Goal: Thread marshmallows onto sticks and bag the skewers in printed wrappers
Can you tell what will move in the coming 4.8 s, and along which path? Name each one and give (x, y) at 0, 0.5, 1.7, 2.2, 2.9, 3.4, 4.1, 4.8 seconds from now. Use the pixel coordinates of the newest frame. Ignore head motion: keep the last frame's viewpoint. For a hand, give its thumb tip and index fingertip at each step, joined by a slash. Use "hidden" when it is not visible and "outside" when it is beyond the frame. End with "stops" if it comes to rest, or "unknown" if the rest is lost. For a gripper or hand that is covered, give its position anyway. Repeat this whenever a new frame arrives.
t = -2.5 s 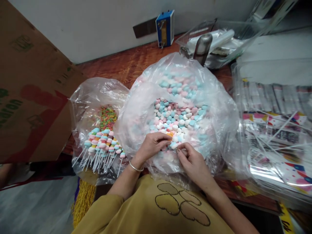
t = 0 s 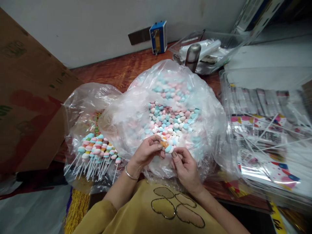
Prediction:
marshmallow skewer on white stick: (169, 150) (172, 151) (170, 151) (170, 154) (177, 172) (169, 151) (170, 147) (188, 138)
orange gummy candy: (164, 144) (166, 148) (165, 149) (166, 149) (170, 168) hidden hidden (186, 132)
left hand: (166, 146)/(163, 143) (164, 148)/(166, 148) (165, 153)/(163, 150) (166, 151)/(166, 151) (165, 144)/(162, 143) (166, 140)/(170, 142) (170, 138)/(171, 143) (162, 119)/(166, 120)
right hand: (173, 152)/(172, 154) (175, 153)/(174, 155) (173, 151)/(173, 154) (173, 156)/(170, 147) (179, 169)/(166, 162) (171, 157)/(169, 145) (172, 155)/(167, 153) (189, 149)/(186, 146)

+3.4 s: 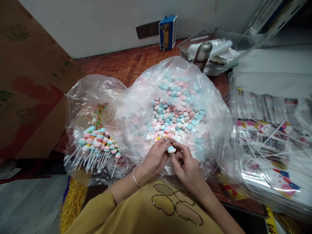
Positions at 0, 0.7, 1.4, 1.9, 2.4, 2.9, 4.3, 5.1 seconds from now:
marshmallow skewer on white stick: (172, 150) (172, 146) (191, 138) (191, 138) (187, 140) (181, 141) stops
orange gummy candy: hidden hidden (190, 132) (189, 132) (185, 134) (179, 135) stops
white marshmallow: hidden hidden hidden (173, 126) (174, 126) (173, 125) (177, 131) (176, 133)
left hand: (169, 139)/(172, 141) (174, 137)/(174, 142) (165, 118)/(169, 119) (173, 129)/(175, 130) (173, 129)/(175, 124) (175, 127)/(171, 123) (179, 134)/(178, 130) (162, 139)/(163, 141)
right hand: (173, 156)/(172, 144) (173, 154)/(169, 152) (191, 149)/(188, 146) (192, 148)/(188, 147) (190, 150)/(186, 145) (186, 150)/(181, 149) (179, 148)/(177, 148) (182, 148)/(181, 152)

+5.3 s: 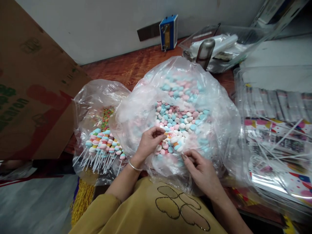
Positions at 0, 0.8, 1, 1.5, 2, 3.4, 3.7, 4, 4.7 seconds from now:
marshmallow skewer on white stick: (179, 149) (177, 148) (177, 145) (179, 146) (175, 149) (175, 145) (174, 145) (171, 146) (181, 140)
orange gummy candy: (175, 144) (174, 145) (175, 141) (177, 142) (172, 146) (175, 140) (176, 139) (177, 138) (180, 136)
white marshmallow: (174, 140) (173, 141) (174, 137) (175, 137) (170, 142) (174, 136) (172, 138) (168, 138) (178, 132)
orange gummy candy: (166, 135) (169, 136) (172, 133) (172, 133) (166, 138) (174, 131) (174, 130) (175, 129) (176, 128)
left hand: (166, 136)/(165, 134) (169, 139)/(169, 139) (162, 132)/(166, 129) (160, 142)/(160, 144) (166, 136)/(162, 137) (173, 130)/(169, 129) (172, 129)/(174, 134) (166, 125)/(170, 135) (163, 116)/(171, 118)
right hand: (183, 156)/(182, 160) (181, 156)/(180, 161) (181, 153)/(178, 155) (184, 154)/(181, 155) (181, 157)/(178, 161) (179, 155)/(173, 151) (179, 155)/(177, 159) (178, 158)/(174, 156) (184, 149)/(182, 153)

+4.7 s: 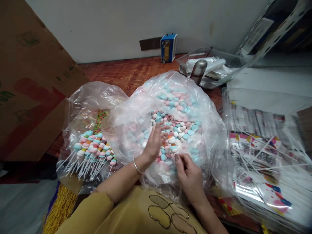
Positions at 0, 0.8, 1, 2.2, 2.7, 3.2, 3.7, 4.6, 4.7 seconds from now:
marshmallow skewer on white stick: (174, 148) (184, 148) (185, 148) (192, 143) (184, 143) (177, 159) (177, 158) (172, 158) (171, 157)
orange gummy candy: (173, 144) (182, 143) (182, 143) (190, 139) (183, 139) (175, 155) (175, 154) (171, 154) (170, 153)
white marshmallow: (172, 140) (181, 139) (181, 139) (190, 134) (183, 135) (172, 151) (172, 151) (170, 150) (169, 150)
orange gummy candy: (170, 136) (178, 135) (179, 135) (188, 129) (182, 131) (168, 146) stops
pale pink marshmallow: hidden hidden (165, 119) (175, 144) (172, 147) (163, 139) (164, 140) (168, 141) (168, 140)
left hand: (159, 124)/(166, 126) (161, 122)/(163, 122) (163, 121)/(165, 122) (180, 147)/(174, 140) (175, 149)/(173, 144) (166, 140)/(162, 136) (167, 143)/(163, 137) (169, 144)/(166, 141) (168, 143)/(166, 141)
right hand: (176, 158)/(174, 161) (186, 157)/(182, 159) (186, 157)/(182, 159) (186, 152)/(184, 153) (181, 154)/(179, 154) (180, 166)/(174, 164) (182, 167)/(176, 164) (174, 166)/(169, 173) (173, 165)/(169, 172)

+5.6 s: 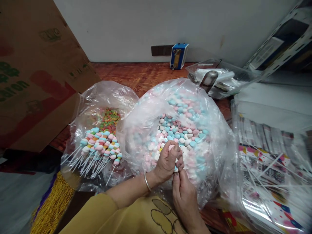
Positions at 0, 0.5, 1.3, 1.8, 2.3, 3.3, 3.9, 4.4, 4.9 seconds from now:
marshmallow skewer on white stick: (175, 166) (173, 166) (150, 167) (92, 137) (84, 143) stops
pale pink marshmallow: (172, 149) (168, 146) (149, 150) hidden hidden hidden hidden hidden hidden
left hand: (180, 146)/(177, 150) (174, 142)/(173, 148) (149, 163)/(152, 153) (98, 141)/(97, 138) (158, 183)/(161, 179) (142, 172)/(149, 167) (145, 161)/(145, 160) (132, 159)/(137, 155) (128, 179)/(134, 179)
right hand: (175, 173)/(172, 161) (173, 176)/(169, 177) (158, 183)/(157, 179) (174, 185)/(172, 178) (171, 196)/(170, 195) (166, 165)/(165, 162) (168, 166)/(167, 164) (152, 180)/(145, 179) (145, 177)/(145, 182)

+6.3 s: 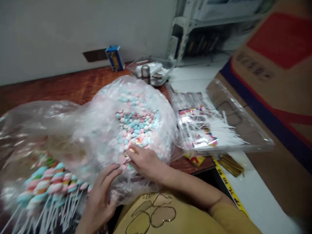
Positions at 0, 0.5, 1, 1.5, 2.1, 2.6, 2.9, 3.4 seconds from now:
printed clear wrapper: (191, 117) (191, 117) (190, 116) (200, 110) (197, 113) (199, 113) (196, 110) (201, 105)
right hand: (132, 161)/(128, 156) (213, 125)/(210, 126) (189, 125)/(193, 122) (203, 110)/(201, 113) (199, 110)/(204, 112) unknown

